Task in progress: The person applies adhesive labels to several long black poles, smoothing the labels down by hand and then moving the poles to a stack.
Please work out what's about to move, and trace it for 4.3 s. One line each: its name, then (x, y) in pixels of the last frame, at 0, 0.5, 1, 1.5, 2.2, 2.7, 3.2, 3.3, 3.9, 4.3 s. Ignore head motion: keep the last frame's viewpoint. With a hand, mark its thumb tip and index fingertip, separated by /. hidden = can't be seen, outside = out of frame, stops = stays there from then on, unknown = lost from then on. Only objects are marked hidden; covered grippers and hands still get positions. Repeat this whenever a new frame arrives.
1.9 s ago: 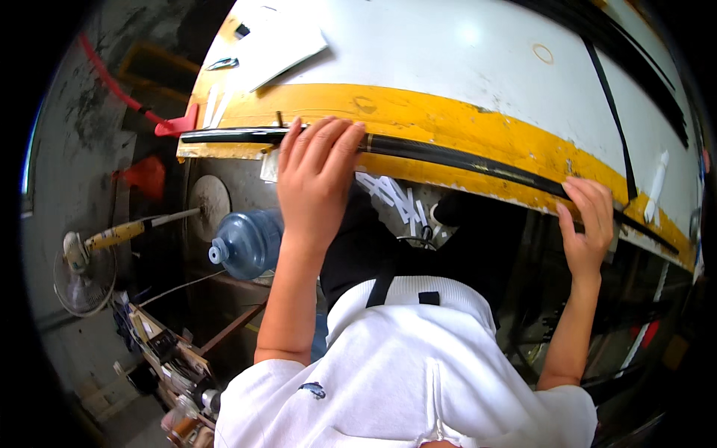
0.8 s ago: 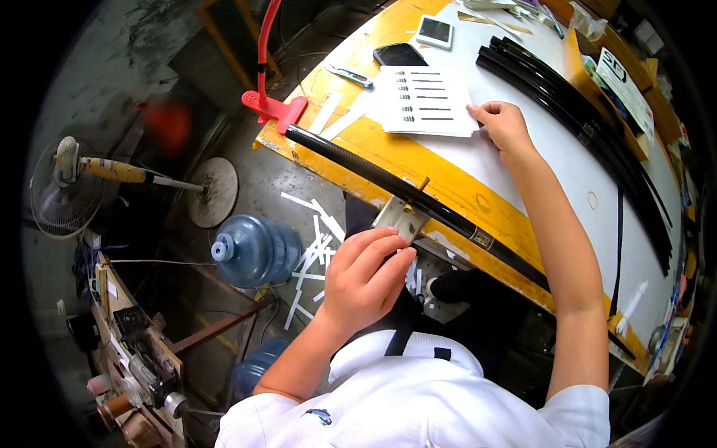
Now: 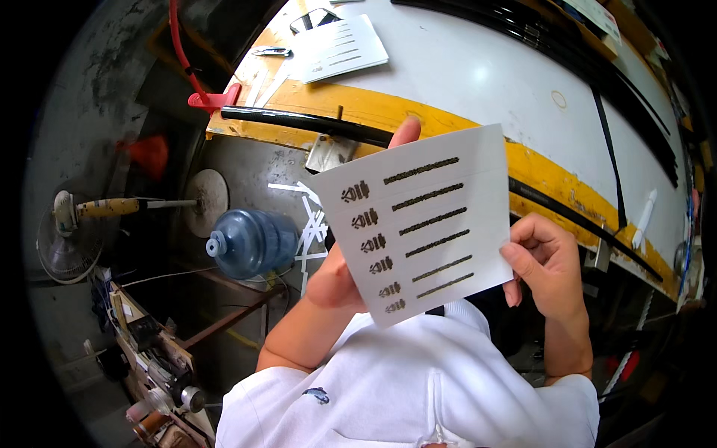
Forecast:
white label sheet: (414, 222) (481, 285) (477, 297) (468, 289) (456, 296) (450, 298) (463, 300) (462, 287) (491, 265) (499, 278)
clear label with gold lettering: (409, 175) (504, 260) (496, 268) (486, 256) (470, 275) (465, 275) hidden hidden hidden hidden
left hand: (324, 259)/(416, 134) (460, 339)/(459, 184) (435, 335)/(454, 203) (442, 311)/(449, 188) (441, 329)/(451, 202) (424, 322)/(445, 220) (413, 315)/(421, 224) (391, 290)/(397, 217) (482, 234)/(488, 183) (483, 244)/(491, 185)
right hand: (503, 249)/(506, 252) (538, 221)/(546, 180) (531, 222)/(546, 185) (521, 233)/(534, 198) (515, 234)/(526, 194) (519, 236)/(522, 214) (518, 244)/(532, 233) (510, 238)/(524, 233) (554, 229)/(562, 234) (560, 242)/(564, 250)

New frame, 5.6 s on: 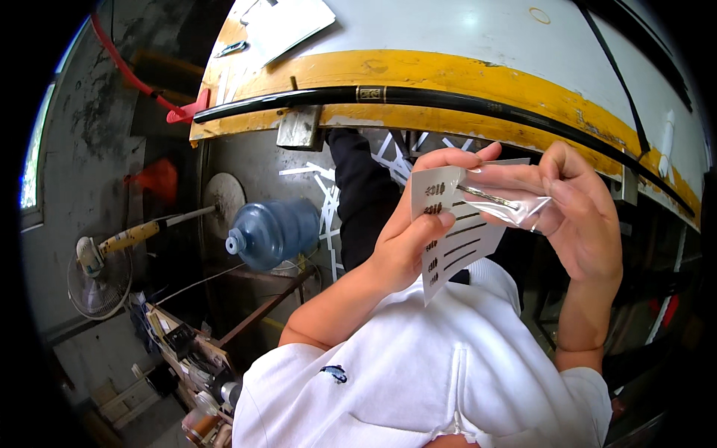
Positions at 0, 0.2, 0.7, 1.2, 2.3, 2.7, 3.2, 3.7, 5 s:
white label sheet: (454, 230) (450, 223) (380, 87) outside stops
clear label with gold lettering: (499, 202) (490, 203) (522, 180) (537, 168) (526, 137) (523, 133) (523, 137) (524, 138) (517, 139)
left hand: (449, 225)/(475, 153) (439, 207)/(454, 142) (305, 47)/(307, 21) (482, 140)/(416, 40) (500, 117)/(483, 119) (489, 121)/(477, 121) (485, 126)/(475, 123) (488, 126)/(478, 124) (485, 120)/(475, 122)
right hand: (553, 177)/(549, 182) (562, 160)/(552, 175) (607, 144)/(592, 157) (606, 131)/(596, 145) (578, 136)/(586, 128) (560, 140)/(578, 118) (557, 146)/(572, 116) (559, 146)/(572, 118) (556, 146)/(566, 113)

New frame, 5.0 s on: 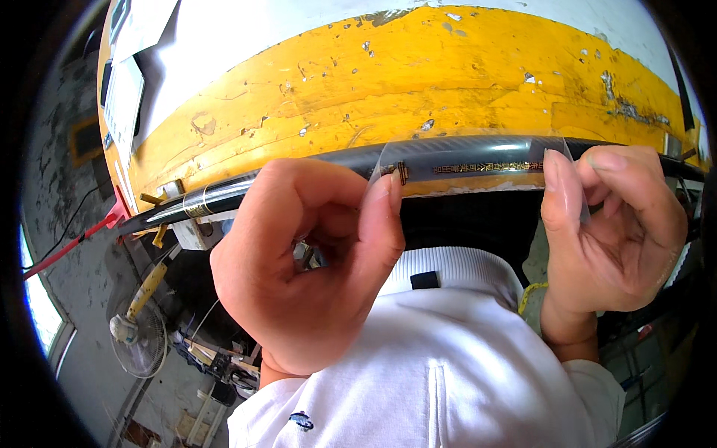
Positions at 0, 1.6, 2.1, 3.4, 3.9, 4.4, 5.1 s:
long black pole: (448, 153) (448, 153) (448, 153) (448, 153) (421, 152) (548, 221) (625, 214)
clear label with gold lettering: (476, 167) (477, 158) (466, 156) (464, 157) (464, 157) (584, 258) (649, 207)
left hand: (386, 179)/(358, 205) (386, 174)/(360, 199) (375, 178)/(351, 195) (251, 190)/(265, 168) (262, 198)/(266, 171) (365, 309)/(358, 270) (473, 322)/(484, 301)
right hand: (559, 171)/(591, 133) (540, 201)/(549, 149) (525, 187)/(527, 130) (503, 191)/(500, 135) (541, 204)/(543, 135) unknown

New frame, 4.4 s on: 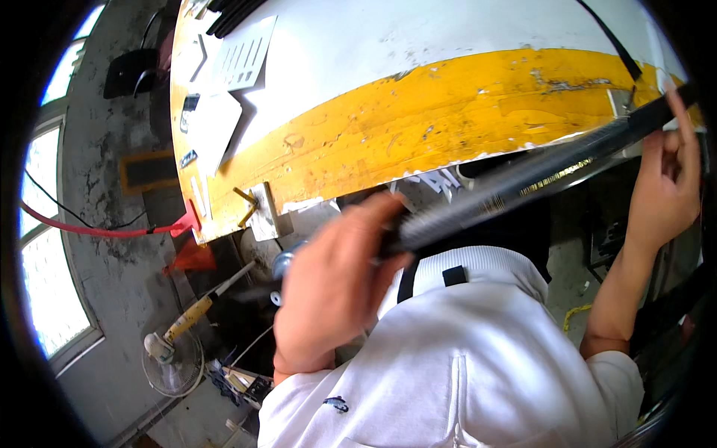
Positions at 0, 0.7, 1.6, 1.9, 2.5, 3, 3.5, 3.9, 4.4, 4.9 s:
long black pole: (527, 183) (588, 161) (670, 221) (641, 232) (672, 219) stops
clear label with gold lettering: (543, 183) (600, 144) (693, 226) (645, 242) hidden hidden hidden hidden hidden hidden
bundle of black poles: hidden hidden (657, 311) (657, 311) (657, 311) (657, 311) (657, 311) (655, 304) (665, 299) (678, 307)
left hand: (404, 254)/(397, 213) (491, 275)/(492, 246) (529, 304)/(545, 256) (594, 285)/(623, 249) (507, 269)/(520, 252) (541, 298)/(550, 276) (634, 340)/(643, 307) (666, 302)/(671, 259) (662, 312)/(672, 283) unknown
right hand: (653, 128)/(674, 97) (520, 223)/(533, 171) (676, 223)/(663, 228) (643, 231)/(646, 232) (663, 222)/(672, 231) (625, 288)/(629, 282) (648, 346)/(641, 346) (653, 325)/(642, 333) (661, 310)/(658, 305) (680, 321)/(670, 312)

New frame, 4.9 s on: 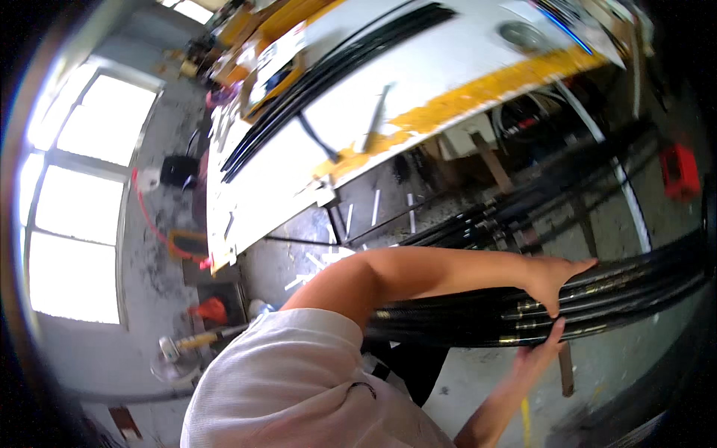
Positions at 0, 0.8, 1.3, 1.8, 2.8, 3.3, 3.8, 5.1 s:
bundle of black poles: (560, 302) (286, 116) (292, 110) (294, 109) (277, 117) (329, 91) (248, 161) (248, 161)
white paper strip: (383, 111) (383, 111) (383, 111) (383, 111) (383, 111) (420, 82) outside hidden
left hand: (546, 316)/(587, 253) (258, 158)/(277, 107) (262, 153)/(278, 118) (252, 156)/(268, 123) (292, 159)/(291, 134) (284, 168)/(292, 148) (284, 176)/(289, 150) (269, 275)/(269, 262)
right hand: (559, 315)/(562, 313) (280, 160)/(313, 153) (265, 155)/(290, 148) (253, 157)/(275, 153) (341, 158)/(354, 144) (437, 111)/(451, 110) (542, 14)/(553, 12) (359, 333)/(363, 321)

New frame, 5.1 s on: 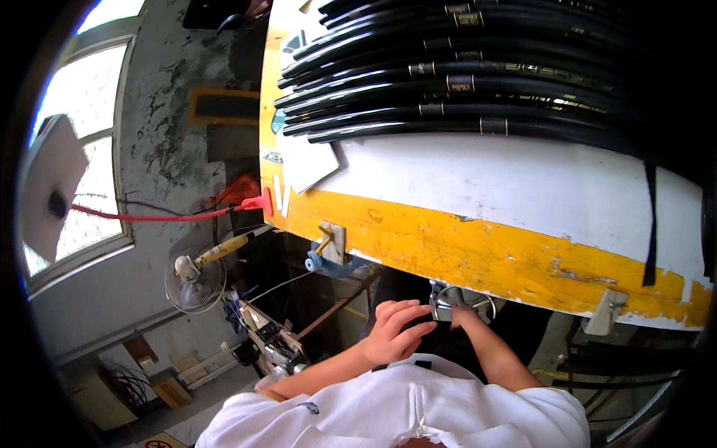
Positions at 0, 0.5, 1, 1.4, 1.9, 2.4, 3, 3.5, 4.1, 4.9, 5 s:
long black pole: (538, 130) (538, 130) (538, 130) (538, 130) (538, 130) (583, 132) (459, 319) (450, 290) (443, 274) (460, 268) (462, 265)
left hand: (416, 328)/(433, 324) (427, 332)/(442, 329) (439, 376)/(471, 363) outside (432, 369)/(438, 363) (382, 289)/(379, 282) (406, 292)/(394, 280) (377, 265)/(370, 257) (372, 247)/(367, 241) (379, 240)/(377, 230) (376, 238)/(374, 229)
right hand: (450, 329)/(453, 308) (456, 329)/(458, 311) (473, 262)/(469, 237) (471, 293)/(465, 285) (611, 194)/(610, 163) (629, 151)/(625, 122) (585, 293)/(571, 282) (569, 292)/(564, 288) (561, 281)/(557, 272) (552, 283)/(550, 278) (551, 282)/(548, 277)

